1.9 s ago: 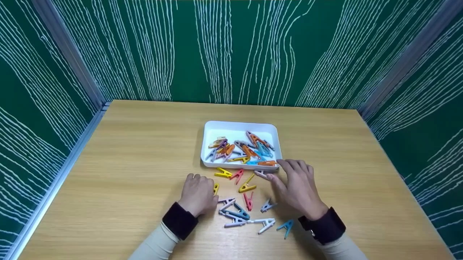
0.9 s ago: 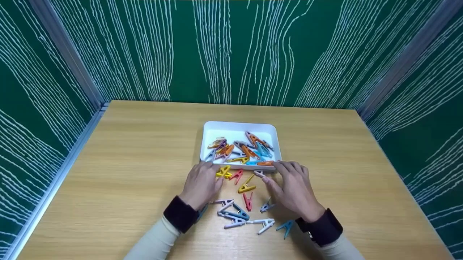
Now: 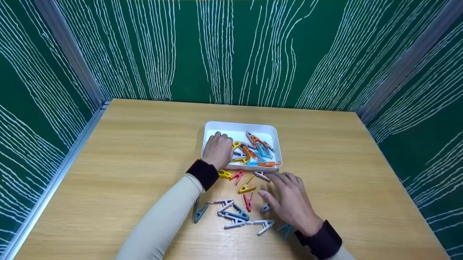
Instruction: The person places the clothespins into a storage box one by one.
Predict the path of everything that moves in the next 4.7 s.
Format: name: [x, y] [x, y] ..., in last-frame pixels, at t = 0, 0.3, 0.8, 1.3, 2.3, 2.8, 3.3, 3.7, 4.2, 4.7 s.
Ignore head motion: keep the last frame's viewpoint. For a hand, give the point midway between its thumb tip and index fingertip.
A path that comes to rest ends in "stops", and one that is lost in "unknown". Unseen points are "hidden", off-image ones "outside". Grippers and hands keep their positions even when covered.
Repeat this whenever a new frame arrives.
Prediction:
pale blue clothespin: [265, 208] [265, 208] [265, 208] [265, 208] [265, 208] [267, 207] [268, 188] [270, 162] [269, 151] hidden
left hand: [240, 148] [244, 141] [239, 145] [231, 151] [222, 171] [219, 174] stops
right hand: [271, 181] [273, 181] [272, 180] [273, 180] [281, 198] [282, 199] [282, 188] [283, 163] [278, 143] [275, 161]

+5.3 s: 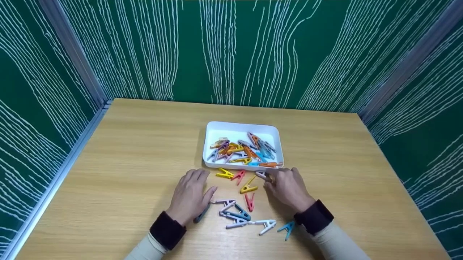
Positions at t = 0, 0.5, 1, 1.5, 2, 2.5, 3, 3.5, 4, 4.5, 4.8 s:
pinkish white clothespin: [263, 176] [262, 178] [265, 182] [266, 163] [263, 149] [257, 150] stops
yellow clothespin: [248, 187] [248, 187] [248, 187] [248, 187] [248, 187] [248, 187] [248, 187] [248, 188] [248, 188] [248, 187] [251, 176]
right hand: [275, 179] [274, 179] [280, 187] [279, 165] [273, 149] [268, 151] [268, 170] [265, 182] [264, 182] [264, 185] [266, 177]

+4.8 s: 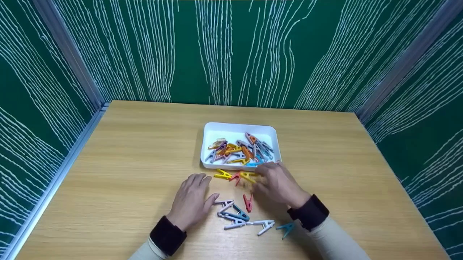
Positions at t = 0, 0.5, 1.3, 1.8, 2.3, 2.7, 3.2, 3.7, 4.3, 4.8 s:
yellow clothespin: [248, 176] [250, 148] [233, 142] stops
dark teal clothespin: [200, 215] [200, 215] [200, 215] [200, 215] [200, 215] [202, 208] [203, 200] [201, 196] [212, 177] [218, 154]
left hand: [224, 184] [224, 184] [223, 184] [218, 185] [207, 202] [200, 201] [206, 200] [204, 200] [219, 176] [224, 157]
right hand: [264, 177] [264, 150] [261, 143] [267, 154] [279, 166] [285, 167] [285, 174] [276, 181] [272, 187] [272, 187]

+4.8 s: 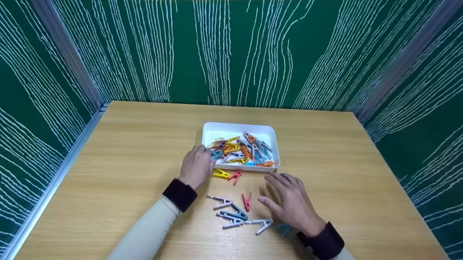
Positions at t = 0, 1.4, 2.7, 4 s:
lavender white clothespin: [223, 202] [223, 202] [224, 203] [230, 172]
left hand: [222, 156] [216, 162] [226, 203] [235, 172]

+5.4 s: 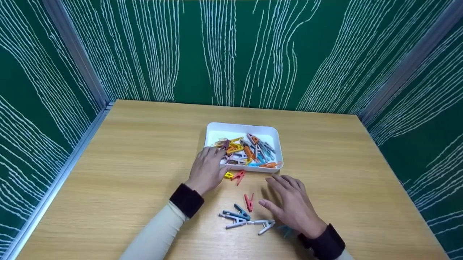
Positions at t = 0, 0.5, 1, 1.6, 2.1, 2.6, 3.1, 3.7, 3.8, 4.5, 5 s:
turquoise clothespin: [287, 230] [287, 230] [287, 230] [286, 227] [282, 212] [283, 211] [281, 213] [276, 180] [275, 173] [263, 145] [245, 149]
left hand: [237, 157] [228, 171] [222, 176] [222, 178] stops
right hand: [272, 188] [274, 187] [287, 199] [296, 231] [300, 216] [293, 216] [296, 215] [290, 183] [289, 176] [274, 146] [270, 141]

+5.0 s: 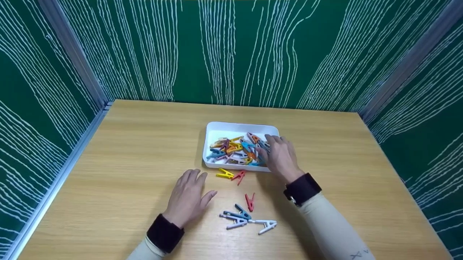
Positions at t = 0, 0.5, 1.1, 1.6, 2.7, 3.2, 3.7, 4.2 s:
red clothespin: [250, 203] [250, 203] [250, 203] [250, 203] [265, 165] [258, 164] stops
right hand: [270, 140] [273, 149] [263, 186] [260, 195] [276, 165] [271, 151] [279, 156] [283, 169]

